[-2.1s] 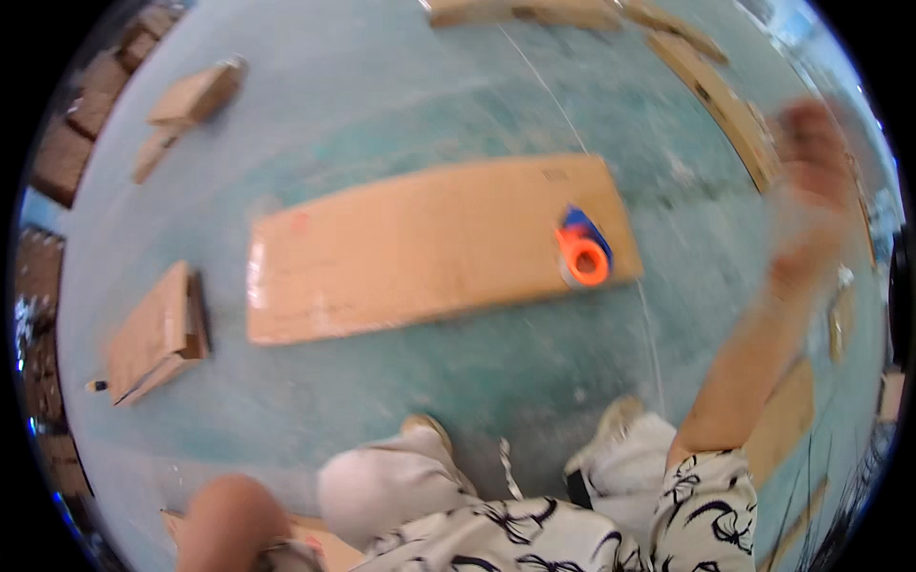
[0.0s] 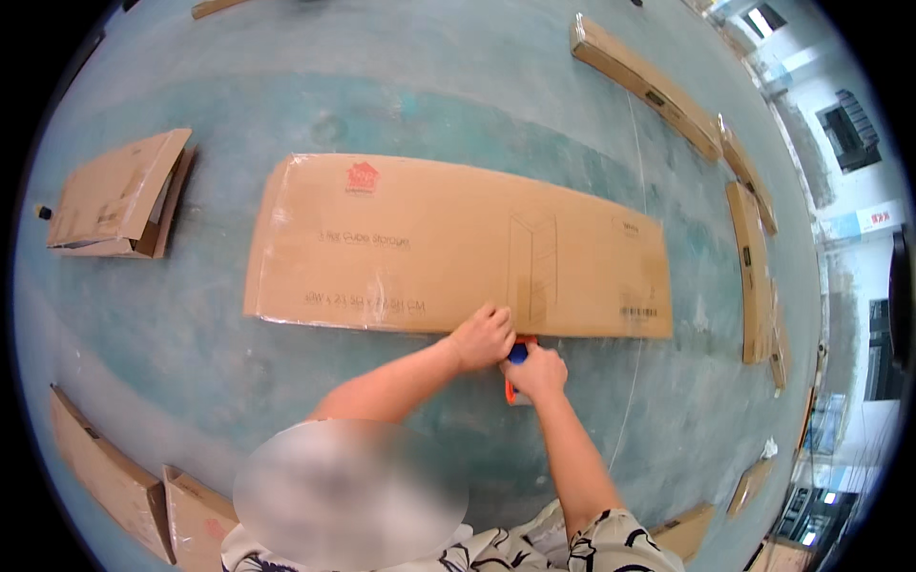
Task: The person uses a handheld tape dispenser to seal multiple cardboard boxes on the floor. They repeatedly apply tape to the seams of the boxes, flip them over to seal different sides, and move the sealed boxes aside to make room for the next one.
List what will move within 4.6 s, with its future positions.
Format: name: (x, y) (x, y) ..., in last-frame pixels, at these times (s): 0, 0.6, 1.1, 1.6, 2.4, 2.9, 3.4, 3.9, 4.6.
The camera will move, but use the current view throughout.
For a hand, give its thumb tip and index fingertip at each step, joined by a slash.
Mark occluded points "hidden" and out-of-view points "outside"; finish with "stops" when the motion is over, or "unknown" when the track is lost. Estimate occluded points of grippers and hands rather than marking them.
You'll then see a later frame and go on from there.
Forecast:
blue and orange tape dispenser: (518, 369) (552, 418) (404, 294) (411, 381) (456, 392) (478, 402) (512, 366) (478, 337) (573, 349)
left hand: (500, 346)/(507, 326) (465, 335)/(482, 302) (362, 327)/(366, 302) (372, 324)/(372, 306) (407, 314)/(410, 273) (398, 352)/(435, 377) (288, 320)/(290, 327) (270, 313)/(258, 305) (287, 262)/(246, 281)
right hand: (506, 367)/(528, 350) (550, 411)/(550, 393) (371, 309)/(406, 284) (386, 397)/(424, 355) (458, 387)/(462, 367) (498, 440)/(484, 364) (528, 402)/(495, 367) (509, 366)/(474, 332) (590, 376)/(570, 352)

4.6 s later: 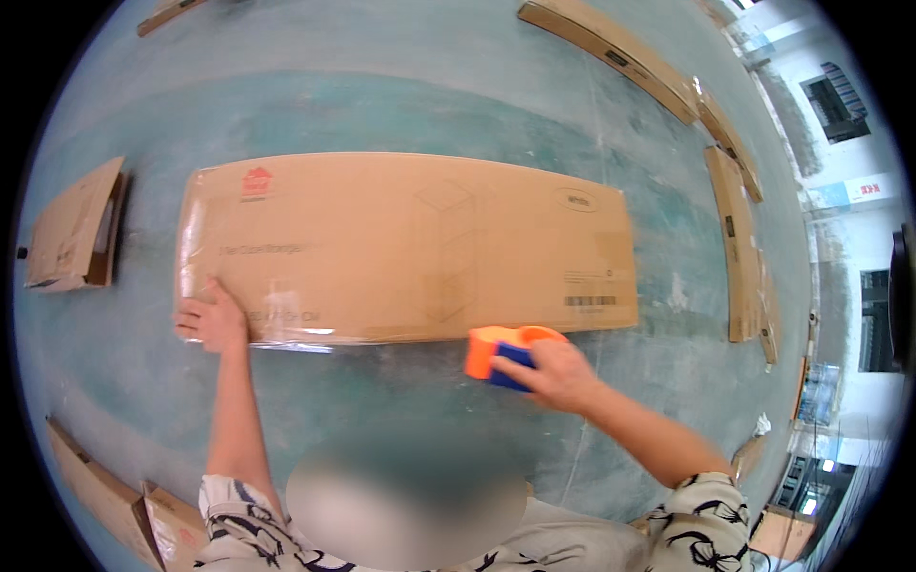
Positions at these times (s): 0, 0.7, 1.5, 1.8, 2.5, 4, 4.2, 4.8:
blue and orange tape dispenser: (508, 356) (656, 315) (638, 451) (657, 358) (379, 357) (438, 429) (462, 420) (477, 421)
long flat cardboard box: (408, 249) (408, 249) (408, 249) (402, 258) (288, 256) (317, 249) stops
left hand: (214, 277)/(182, 299) (226, 285)/(189, 283) (617, 318)/(620, 309) (615, 386)/(617, 389) (394, 469)/(385, 427) (406, 434)/(413, 407) (403, 432)/(413, 406) (413, 430)/(435, 396)
right hand: (533, 386)/(502, 361) (651, 347)/(652, 312) (629, 464)/(644, 448) (653, 376)/(660, 340) (480, 339)/(497, 302) (436, 426)/(445, 368) (458, 436)/(462, 390) (460, 421)/(472, 395)

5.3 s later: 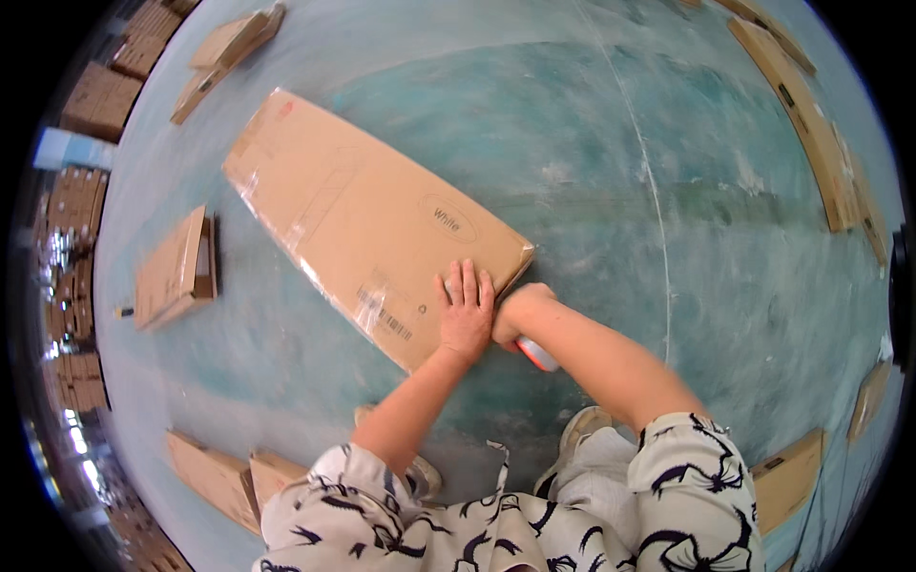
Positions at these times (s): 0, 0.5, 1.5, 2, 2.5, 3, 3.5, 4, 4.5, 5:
blue and orange tape dispenser: (531, 346) (600, 224) (560, 306) (569, 146) (502, 323) (472, 340) (575, 380) (623, 276) (425, 165) (281, 190)
long flat cardboard box: (361, 222) (361, 222) (340, 256) (382, 184) (385, 180) (377, 174) (250, 248) stops
left hand: (491, 308)/(483, 272) (487, 299)/(497, 265) (365, 362)/(381, 359) (486, 275)/(474, 217) (471, 266)/(481, 212) (509, 265)/(526, 251) (534, 118)/(525, 95) (453, 242)/(444, 239) (258, 237)/(253, 247) (241, 210)/(244, 223)
right hand: (510, 343)/(521, 327) (619, 215)/(603, 219) (570, 325)/(552, 288) (577, 140)/(562, 133) (507, 335)/(504, 301) (474, 343)/(462, 320) (577, 385)/(571, 361) (646, 271)/(626, 259) (443, 166)/(433, 169) (282, 185)/(289, 188)

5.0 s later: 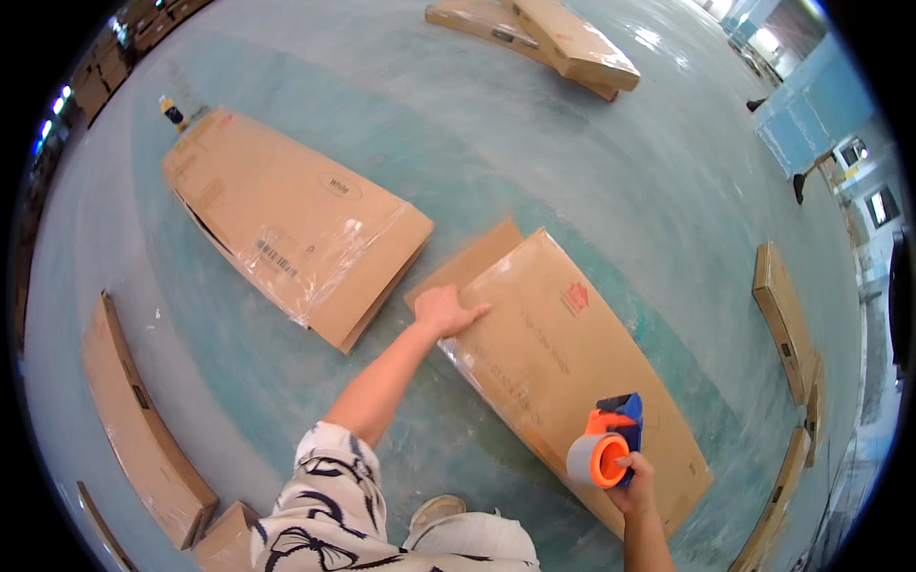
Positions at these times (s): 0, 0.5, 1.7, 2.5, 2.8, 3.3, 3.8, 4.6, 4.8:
blue and orange tape dispenser: (607, 442) (546, 384) (583, 422) (591, 410) (555, 405) (421, 382) (499, 408) (609, 435) (634, 430)
long flat cardboard box: (565, 375) (565, 375) (565, 375) (565, 375) (565, 375) (565, 375) (565, 375) (578, 433) (594, 437)
left hand: (488, 308)/(459, 300) (484, 428)/(463, 419) (526, 395)/(506, 393) (510, 397)/(493, 392) (502, 407)/(488, 398) (501, 419)/(494, 413) (494, 420)/(488, 420) (496, 442)/(474, 399) (517, 431)/(498, 399)
right hand: (622, 457)/(607, 440) (558, 398)/(543, 381) (507, 352)/(504, 350) (602, 438)/(604, 426) (573, 412)/(567, 379) (415, 382)/(438, 365) (510, 414)/(517, 388) (623, 426)/(618, 406) (660, 423)/(644, 422)

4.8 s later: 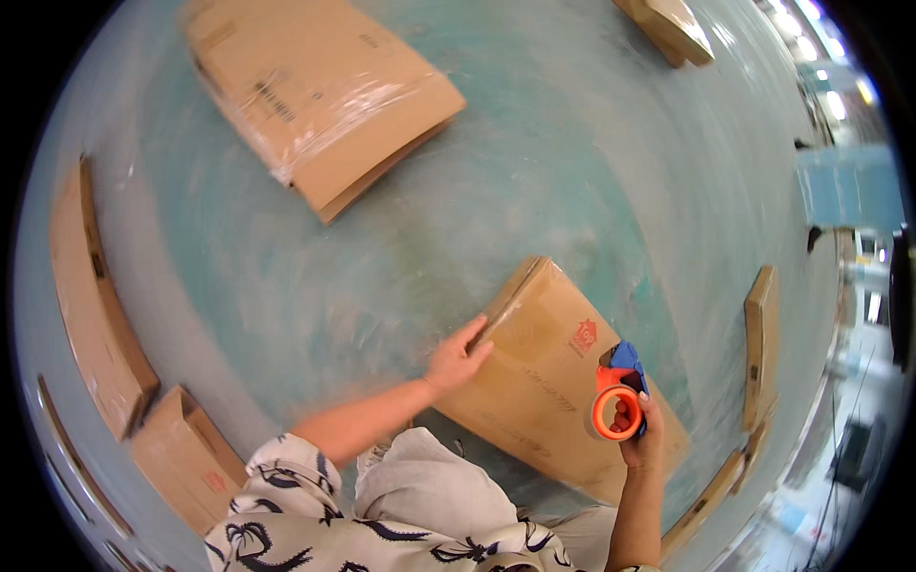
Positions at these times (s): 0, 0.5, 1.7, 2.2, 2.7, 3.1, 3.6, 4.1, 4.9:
blue and orange tape dispenser: (620, 392) (575, 421) (496, 457) (453, 533) (459, 527) (487, 520) (518, 550) (523, 551) outside
long flat cardboard box: (561, 386) (599, 443) stops
left hand: (492, 357)/(478, 317) (563, 354)/(555, 390) (558, 333)/(565, 302) (562, 359)/(553, 321) (567, 357)/(556, 318) (463, 481)/(492, 486) (460, 478)/(467, 473) (491, 397)/(545, 409) (540, 467)/(554, 467)
right hand: (644, 393)/(627, 387) (556, 451)/(584, 419) (470, 462)/(486, 443) (432, 539)/(445, 524) (440, 535)/(451, 522) (468, 524)/(478, 512) (493, 551)/(520, 546) (495, 558)/(523, 550) outside

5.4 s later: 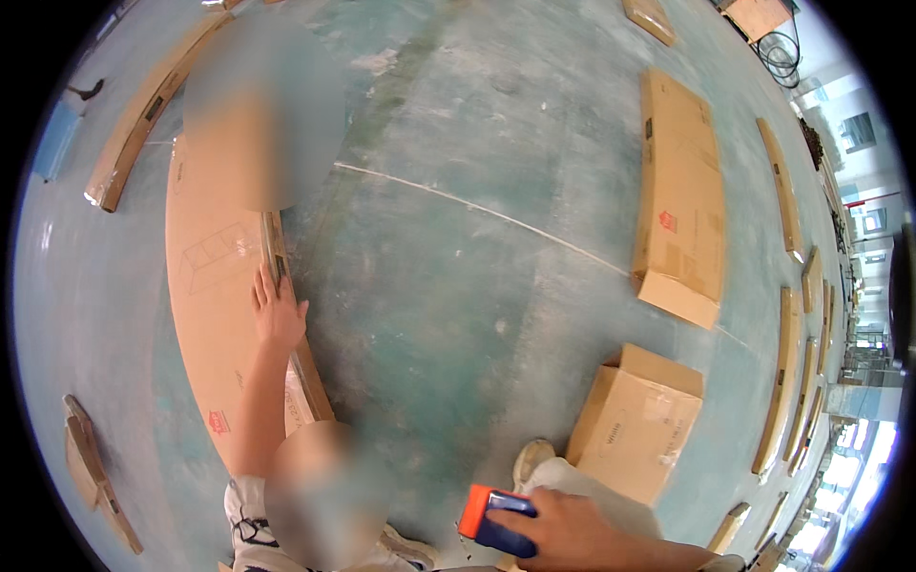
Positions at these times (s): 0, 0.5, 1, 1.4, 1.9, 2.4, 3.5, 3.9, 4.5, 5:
blue and orange tape dispenser: (499, 521) (537, 530) outside outside outside hidden outside outside outside outside
left hand: (301, 305)/(280, 276) outside outside outside outside outside outside outside outside outside
right hand: (518, 555)/(494, 512) (547, 542)/(532, 523) outside unknown

